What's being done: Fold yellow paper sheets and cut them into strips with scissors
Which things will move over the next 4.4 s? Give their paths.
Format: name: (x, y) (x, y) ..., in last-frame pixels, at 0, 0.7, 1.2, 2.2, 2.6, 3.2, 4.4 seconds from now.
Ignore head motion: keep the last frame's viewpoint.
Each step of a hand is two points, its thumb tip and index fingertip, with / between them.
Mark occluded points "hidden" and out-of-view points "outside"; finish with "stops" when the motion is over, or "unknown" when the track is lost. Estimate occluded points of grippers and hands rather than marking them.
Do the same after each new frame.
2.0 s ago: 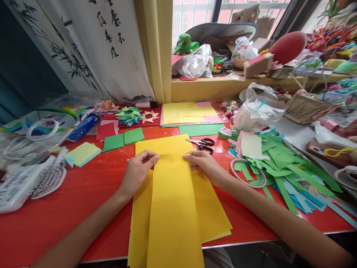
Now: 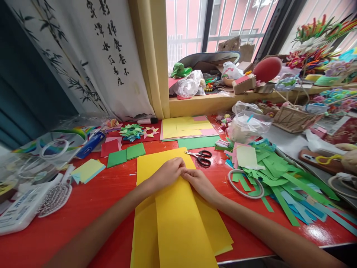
yellow paper strip: (180, 220) (177, 202) (166, 184) (187, 153) (185, 190) (189, 216) (190, 207)
left hand: (183, 167)/(183, 170) (168, 153)/(168, 157) (154, 144)/(154, 147) (171, 161)/(176, 165) (221, 231)/(216, 230) (183, 167)/(182, 168) (176, 157)/(174, 162)
right hand: (182, 172)/(178, 180) (180, 175)/(180, 183) (180, 176)/(180, 183) (203, 148)/(195, 154) (193, 160)/(188, 158) (183, 175)/(179, 179) (187, 172)/(186, 178)

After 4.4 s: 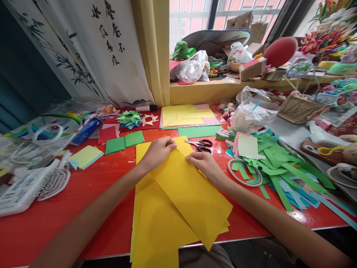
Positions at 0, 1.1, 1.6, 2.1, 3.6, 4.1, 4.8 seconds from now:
yellow paper strip: (190, 194) (159, 152) (146, 113) (182, 171) (186, 194) (173, 171) (149, 140)
left hand: (176, 145)/(174, 149) (139, 117)/(140, 120) (129, 108)/(133, 109) (217, 204)/(210, 203) (175, 143)/(176, 147) (157, 129)/(158, 132) (120, 110)/(121, 110)
right hand: (188, 160)/(186, 166) (190, 156)/(189, 161) (194, 144)/(189, 151) (192, 154)/(192, 157) (189, 159)/(192, 168) (189, 160)/(188, 167) (189, 160)/(185, 163)

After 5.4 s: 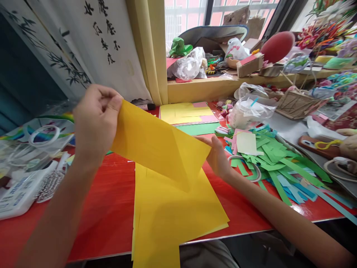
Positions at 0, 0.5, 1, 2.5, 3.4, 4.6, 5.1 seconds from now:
yellow paper strip: (159, 144) (163, 170) (161, 181) (175, 180) (183, 168) (200, 156) (202, 168)
left hand: (120, 100)/(119, 97) (157, 145)/(157, 146) (179, 158)/(179, 160) (177, 157)/(176, 158) (175, 153)/(173, 155) (155, 146)/(154, 149) (157, 183)/(158, 169)
right hand: (208, 136)/(191, 140) (188, 153)/(186, 157) (186, 158)/(184, 162) (197, 148)/(199, 152) (201, 140)/(201, 145) (216, 133)/(216, 138) (213, 136)/(214, 141)

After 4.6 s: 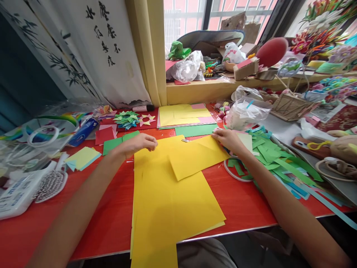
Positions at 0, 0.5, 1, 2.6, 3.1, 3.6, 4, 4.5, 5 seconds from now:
yellow paper strip: (198, 156) (200, 168) (194, 195) (187, 216) stops
yellow paper strip: (155, 220) (155, 220) hidden (195, 153) (193, 181) (188, 166) (190, 167) (185, 153) (187, 146)
left hand: (154, 147)/(153, 150) (156, 183)/(156, 170) unknown
right hand: (213, 134)/(214, 139) (210, 137)/(211, 142) (195, 151)/(194, 154) (206, 138)/(213, 146) (196, 167)/(206, 175) (195, 155)/(203, 161) (193, 158)/(200, 164) (195, 147)/(199, 152) (198, 141)/(199, 147)

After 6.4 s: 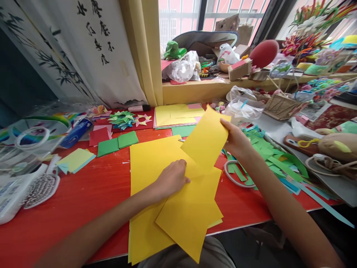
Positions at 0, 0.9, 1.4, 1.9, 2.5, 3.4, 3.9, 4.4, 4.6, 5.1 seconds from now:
yellow paper strip: (190, 208) (181, 211) (177, 166) (199, 171) (186, 160) (184, 156) (180, 154) (172, 147) (176, 149) (183, 159)
yellow paper strip: (208, 138) (208, 189) (196, 165) (191, 168) (188, 156) (185, 154) (181, 151) (172, 145) (174, 148) (155, 151)
left hand: (189, 179)/(186, 176) (186, 177)/(190, 173) (175, 148)/(173, 148) (178, 152)/(177, 152) (172, 146)/(172, 147) (172, 145)/(167, 148) (168, 142)/(164, 145) (161, 136)/(158, 137) (163, 137)/(159, 139) (151, 129)/(143, 140)
right hand: (218, 121)/(212, 128) (205, 167)/(205, 167) (198, 145)/(203, 149) unknown

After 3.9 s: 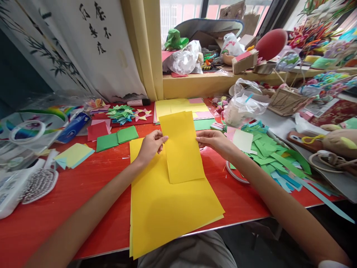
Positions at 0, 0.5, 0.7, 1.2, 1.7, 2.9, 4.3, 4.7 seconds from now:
yellow paper strip: (182, 149) (173, 143) (177, 144) (185, 154) (184, 161) (188, 155) (189, 153) (189, 152)
yellow paper strip: (182, 147) (173, 140) (176, 143) (156, 146) (175, 172) (186, 158) (189, 155) (188, 154)
left hand: (169, 137)/(164, 140) (162, 130)/(158, 132) (164, 132)/(160, 134) (152, 123)/(143, 134) (186, 154)/(185, 162) (171, 133)/(168, 138) (168, 122)/(166, 127) (167, 122)/(164, 128)
right hand: (197, 138)/(193, 138) (227, 119)/(225, 114) (215, 119)/(208, 119) (196, 136)/(190, 137) (187, 147)/(181, 145) (194, 140)/(189, 136) (201, 139)/(195, 135) (200, 139)/(195, 136)

